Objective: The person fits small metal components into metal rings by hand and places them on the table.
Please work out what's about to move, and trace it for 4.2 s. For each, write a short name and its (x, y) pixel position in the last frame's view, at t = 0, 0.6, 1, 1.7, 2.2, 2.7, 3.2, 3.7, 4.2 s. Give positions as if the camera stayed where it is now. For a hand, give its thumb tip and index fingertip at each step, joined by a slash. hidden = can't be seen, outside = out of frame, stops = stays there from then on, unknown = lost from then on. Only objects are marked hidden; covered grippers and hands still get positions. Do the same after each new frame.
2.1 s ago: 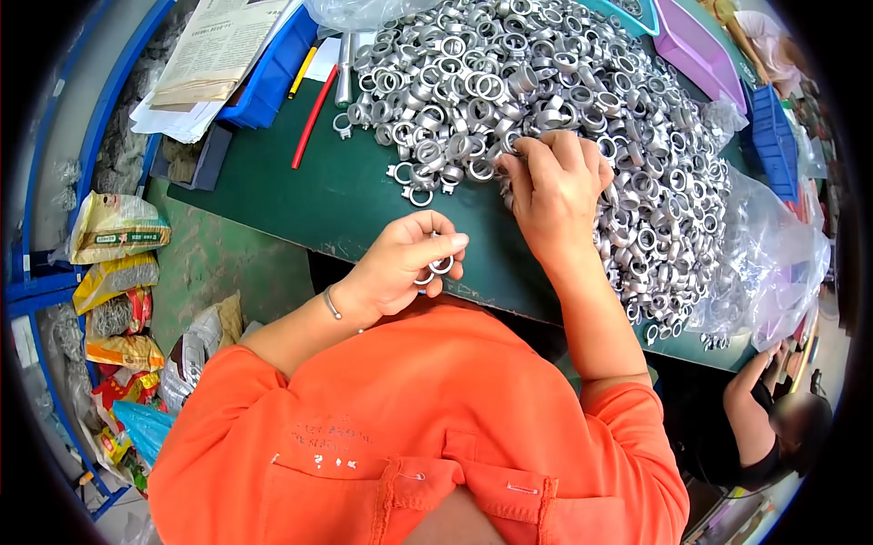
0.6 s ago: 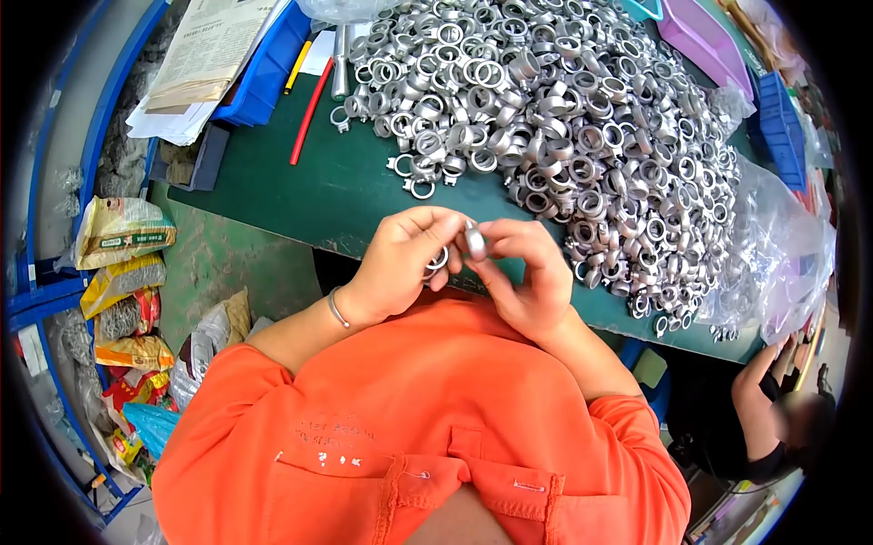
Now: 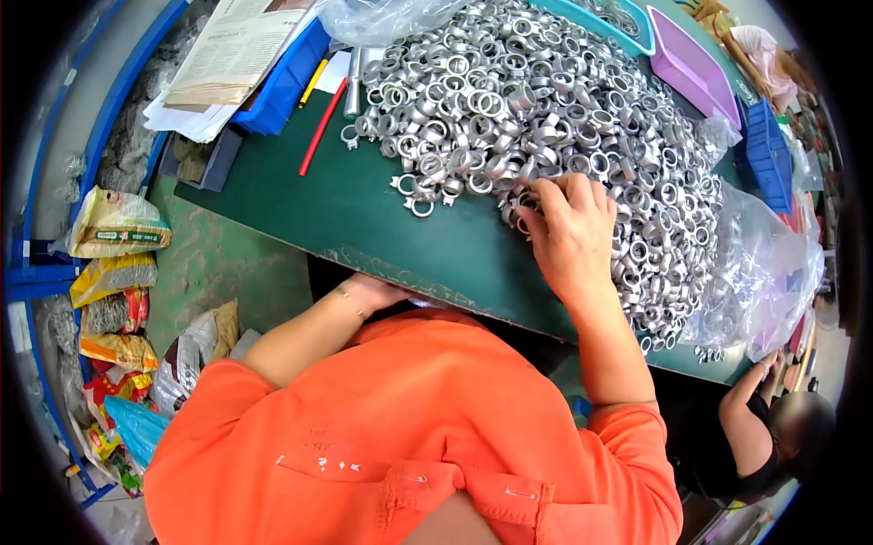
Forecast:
silver metal ring: hidden (501, 246) (479, 253) (461, 250) (464, 249) (470, 248) (622, 20) hidden hidden
left hand: (407, 241)/(421, 240) (396, 313)/(404, 302) (469, 273)/(465, 253) (443, 229)/(478, 232) (445, 233)/(474, 232) (453, 240)/(477, 231) (445, 225)/(454, 214) (448, 230)/(457, 219) (458, 237)/(469, 234)
right hand: (535, 212)/(541, 194) (499, 266)/(505, 256) (489, 270)/(489, 263) (485, 276)/(483, 272) (473, 265)/(480, 227) (474, 264)/(486, 229) (619, 26)/(626, 16) (544, 173)/(556, 170) (480, 253)/(486, 246)

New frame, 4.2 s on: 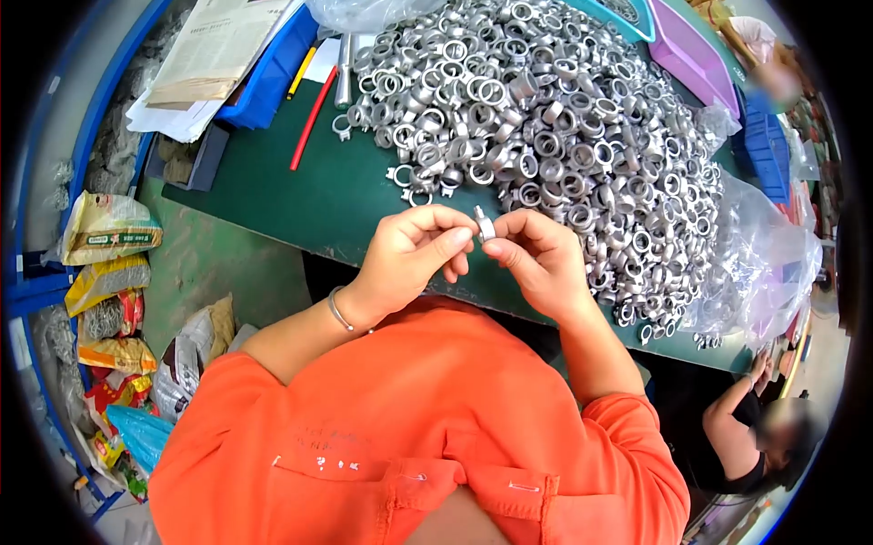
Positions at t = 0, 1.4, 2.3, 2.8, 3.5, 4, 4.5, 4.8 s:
silver metal ring: (486, 226) hidden (440, 260) (433, 244) (436, 244) (432, 250) stops
silver metal ring: hidden hidden (496, 247) (494, 251) (464, 249) (442, 248) stops
left hand: (461, 233)/(472, 228) (460, 241)/(466, 235) (480, 268)/(480, 257) (474, 246)/(474, 242) (473, 241)/(473, 239) (477, 254)/(475, 251) (480, 259)/(477, 249) (477, 255)/(471, 242)
right hand: (484, 248)/(490, 240) (550, 210)/(556, 200) (488, 269)/(497, 234) (494, 263)/(514, 247) (531, 190)/(538, 178) (505, 240)/(503, 226) (493, 254)/(501, 224) (491, 254)/(502, 225)

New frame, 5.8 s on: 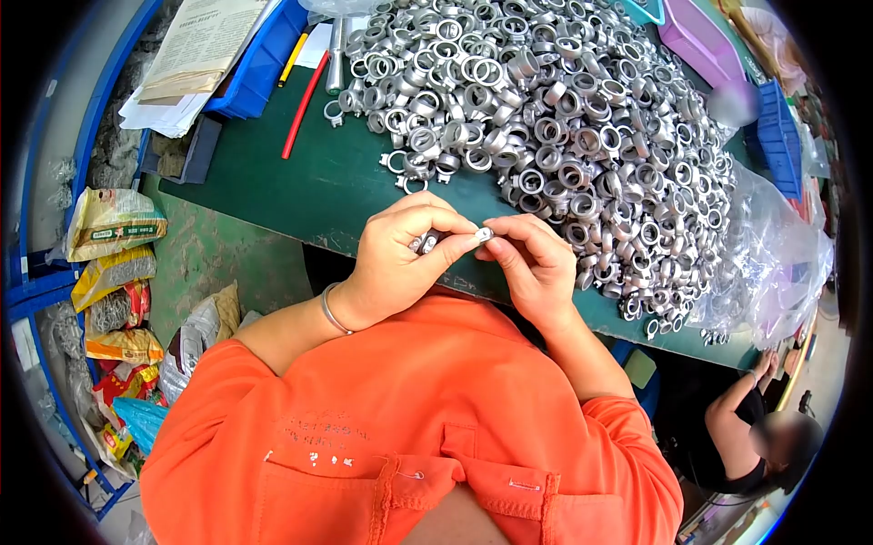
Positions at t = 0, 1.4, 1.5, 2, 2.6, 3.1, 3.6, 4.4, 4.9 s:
clear plastic bag: (344, 7) outside outside outside outside outside outside hidden hidden
silver metal ring: hidden hidden hidden hidden hidden (531, 101) (474, 228) (493, 237) (465, 245)
left hand: (471, 240)/(470, 230) (352, 118)/(349, 105) (342, 35)/(344, 35) (440, 15)/outside outside (443, 177)/(450, 168) (465, 240)/(467, 240) (462, 245)/(458, 235) (451, 231)/(470, 231)
right hand: (491, 241)/(489, 227) outside (407, 1)/outside outside outside (537, 119)/(549, 107) (481, 247)/(483, 246) (503, 249)/(518, 210) (473, 257)/(481, 238)

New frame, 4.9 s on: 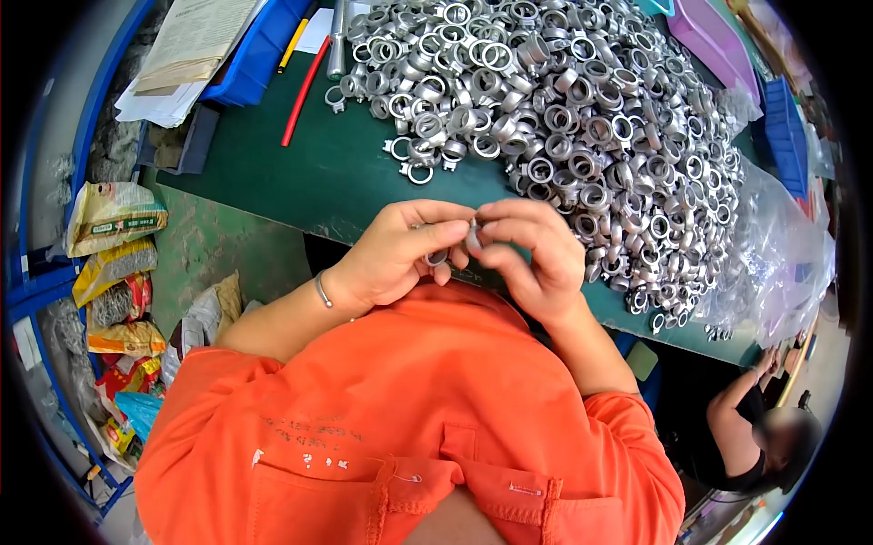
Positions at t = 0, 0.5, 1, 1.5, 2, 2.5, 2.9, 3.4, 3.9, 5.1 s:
silver metal ring: (473, 236) (436, 239) (433, 226) (431, 225) (420, 219) (352, 300) hidden hidden hidden hidden
silver metal ring: hidden (488, 165) (485, 215) (483, 219) (485, 226) (450, 219) (450, 219) (450, 219) (450, 219) (478, 259)
silver metal ring: hidden hidden (481, 201) (481, 201) (481, 201) (484, 214) (488, 252) (499, 273) (467, 289) (430, 276)
left hand: (458, 221)/(478, 221) (449, 200)/(459, 207) (471, 231)/(471, 226) (472, 236)/(471, 225) (462, 217)/(470, 206) (360, 272)/(383, 284) (459, 205)/(476, 201) (463, 257)/(467, 242) (454, 287)/(466, 260) (467, 270)/(470, 271)
right hand: (481, 248)/(491, 229) (491, 193)/(499, 178) (498, 217)/(492, 197) (484, 234)/(500, 200) (494, 244)/(499, 239) (492, 231)/(489, 219) (492, 268)/(491, 259) (500, 287)/(519, 274) (472, 299)/(485, 303) (482, 278)/(491, 268)

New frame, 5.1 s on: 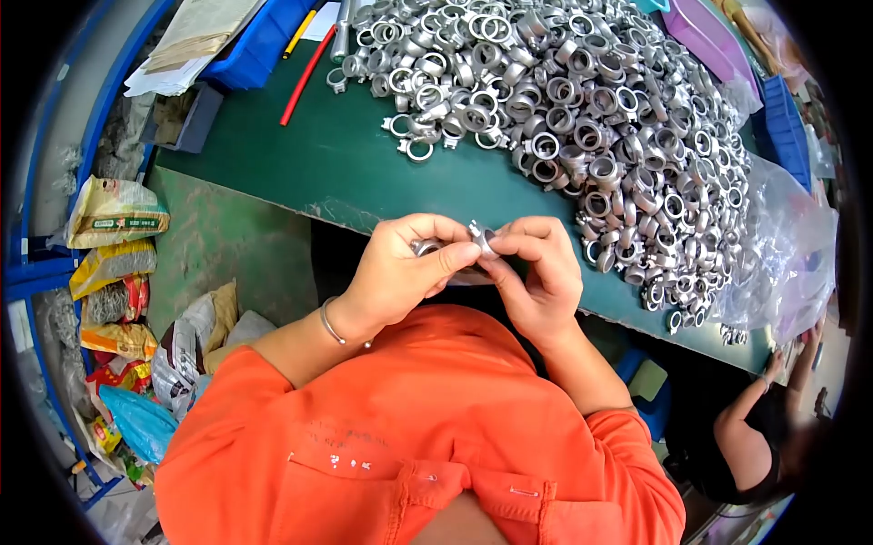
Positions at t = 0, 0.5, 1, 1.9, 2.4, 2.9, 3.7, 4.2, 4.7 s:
silver metal ring: (482, 240) (496, 252) hidden hidden hidden hidden hidden hidden hidden
silver metal ring: (427, 248) (439, 262) hidden hidden hidden hidden hidden hidden hidden
whitish plastic bag: hidden hidden (441, 269) (470, 281) (443, 288) (472, 289) (419, 264) stops
silver metal ring: hidden hidden hidden hidden hidden hidden (490, 300) (488, 310) (444, 252)
left hand: (469, 244)/(472, 247) (477, 262)/(484, 253) (397, 267)/(391, 264) (436, 247)/(433, 252) (417, 257)/(412, 239) (447, 273)/(457, 259) (483, 321)/(483, 307) (476, 319)/(474, 317) (449, 264)/(454, 226)
right hand: (486, 258)/(495, 242) (498, 253)/(497, 234) (510, 319)/(509, 309) (505, 289)/(499, 274) (456, 313)/(463, 306) (466, 336)/(463, 319) (489, 316)/(495, 311) (496, 315)/(496, 285) (490, 259)/(476, 238)

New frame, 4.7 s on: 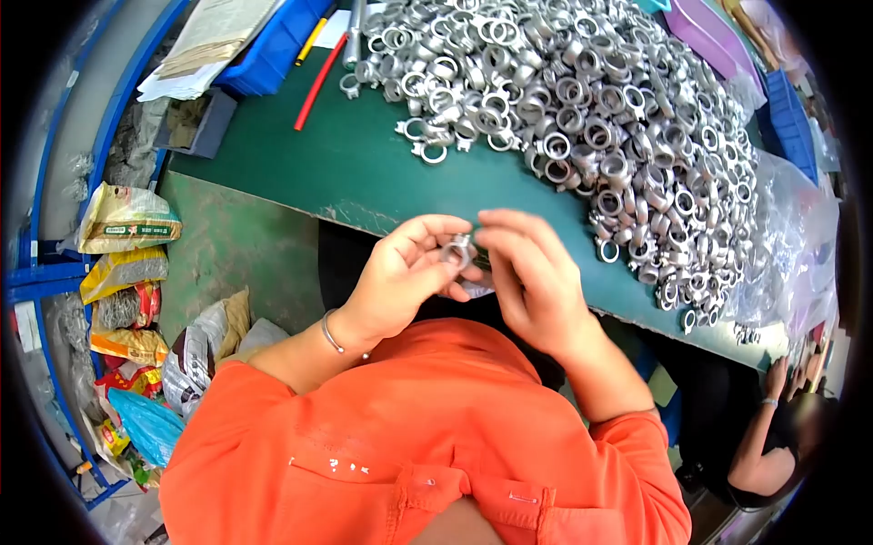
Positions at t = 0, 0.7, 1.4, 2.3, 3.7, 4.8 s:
silver metal ring: (458, 252) (441, 250) (453, 271) (445, 260) (447, 248) (448, 242)
silver metal ring: hidden (484, 241) (492, 260) hidden hidden hidden
silver metal ring: hidden hidden hidden hidden (502, 239) (471, 267)
left hand: (463, 264)/(468, 227) (472, 249)/(474, 244) (480, 278)/(477, 270) (471, 257)/(479, 246) (490, 258)/(489, 250) (480, 235)/(485, 239)
right hand: (505, 258)/(490, 236) (481, 264)/(484, 255) (523, 241)/(501, 231) (503, 248)/(499, 237) (531, 224)/(513, 217) (535, 227)/(536, 217)

